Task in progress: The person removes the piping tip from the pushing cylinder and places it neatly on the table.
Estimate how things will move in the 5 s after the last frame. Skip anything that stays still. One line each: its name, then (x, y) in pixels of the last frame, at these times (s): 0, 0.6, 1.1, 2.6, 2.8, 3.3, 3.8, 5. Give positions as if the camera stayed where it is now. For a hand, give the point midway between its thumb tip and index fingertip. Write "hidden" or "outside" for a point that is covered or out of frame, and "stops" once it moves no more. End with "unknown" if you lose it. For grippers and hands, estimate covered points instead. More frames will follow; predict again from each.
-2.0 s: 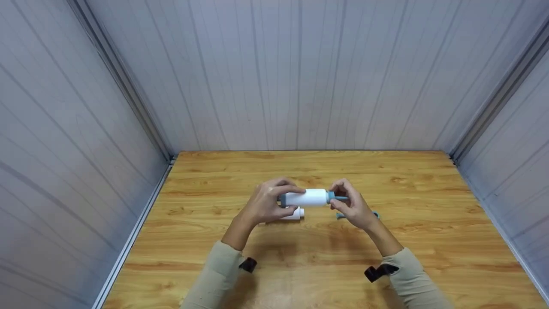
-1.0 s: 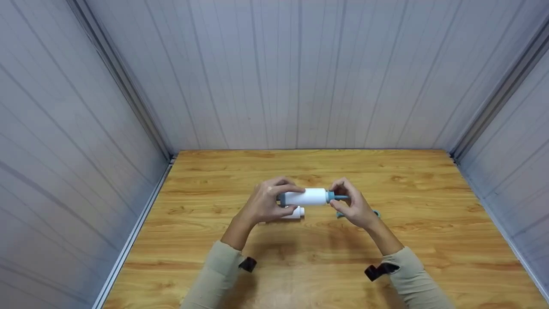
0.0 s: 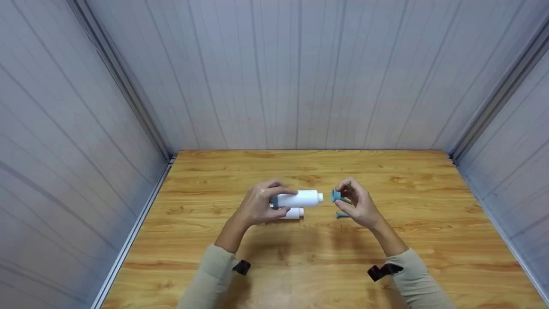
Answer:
white pushing cylinder with plunger: (294, 199) (284, 207) (285, 218) (280, 234) stops
left hand: (291, 200) (281, 207) (281, 218) (276, 234) (276, 235) (275, 236) (277, 234) (285, 209)

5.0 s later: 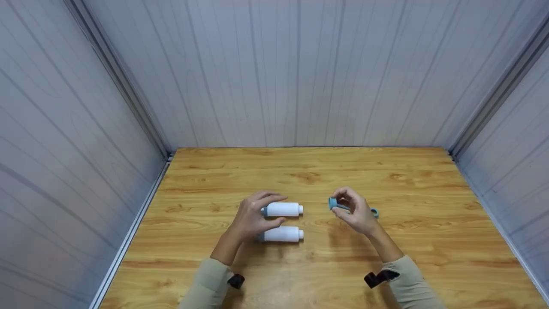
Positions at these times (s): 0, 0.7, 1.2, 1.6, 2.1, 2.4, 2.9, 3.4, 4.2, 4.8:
blue screw ring: (333, 203) (324, 201) (321, 200) (318, 200) (316, 201) stops
long blue piping tip: (342, 207) (334, 204) (330, 203) (327, 203) (325, 203) (325, 203) (320, 200) stops
left hand: (284, 206) (299, 197) (306, 196) stops
right hand: (330, 202) (321, 200) (318, 200) (316, 199) (313, 200) (313, 198) (319, 197) stops

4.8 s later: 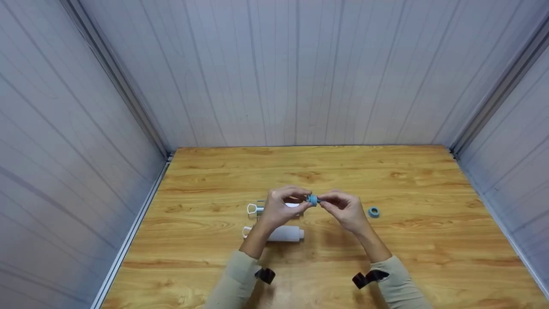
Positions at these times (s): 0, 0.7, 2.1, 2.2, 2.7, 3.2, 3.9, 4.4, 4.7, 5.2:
blue screw ring: (313, 200) (313, 198) (322, 196) (322, 197) (327, 196) (337, 194) (357, 192) (365, 200) (369, 207) (378, 220)
long blue piping tip: (318, 200) (317, 198) (318, 199) (318, 199) (319, 199) (322, 196) (336, 193) (343, 198) (344, 203) (347, 220)
left hand: (309, 197) (308, 196) (311, 199) (311, 199) (310, 198) (312, 196) (328, 193) (335, 197) (336, 203) (339, 217)
right hand: (318, 199) (319, 197) (321, 197) (320, 197) (324, 195) (334, 193) (355, 193) (363, 199) (366, 206) (377, 218)

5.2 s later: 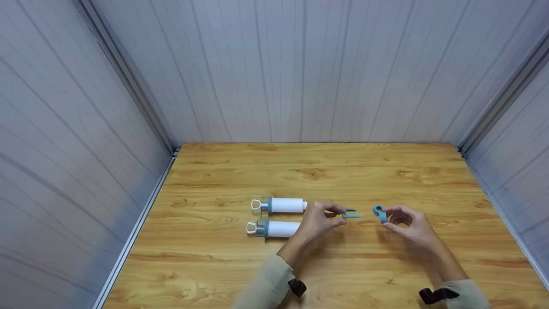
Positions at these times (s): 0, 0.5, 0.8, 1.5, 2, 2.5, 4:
blue screw ring: (383, 218) (386, 225) (386, 232) (386, 235) stops
long blue piping tip: (351, 217) (351, 223) (350, 226) (350, 233) stops
left hand: (343, 215) (343, 222) (342, 225) (343, 230) (343, 231) (344, 229) (282, 201)
right hand: (382, 216) (383, 225) (385, 230) (383, 234) (382, 234) (383, 230) (407, 208)

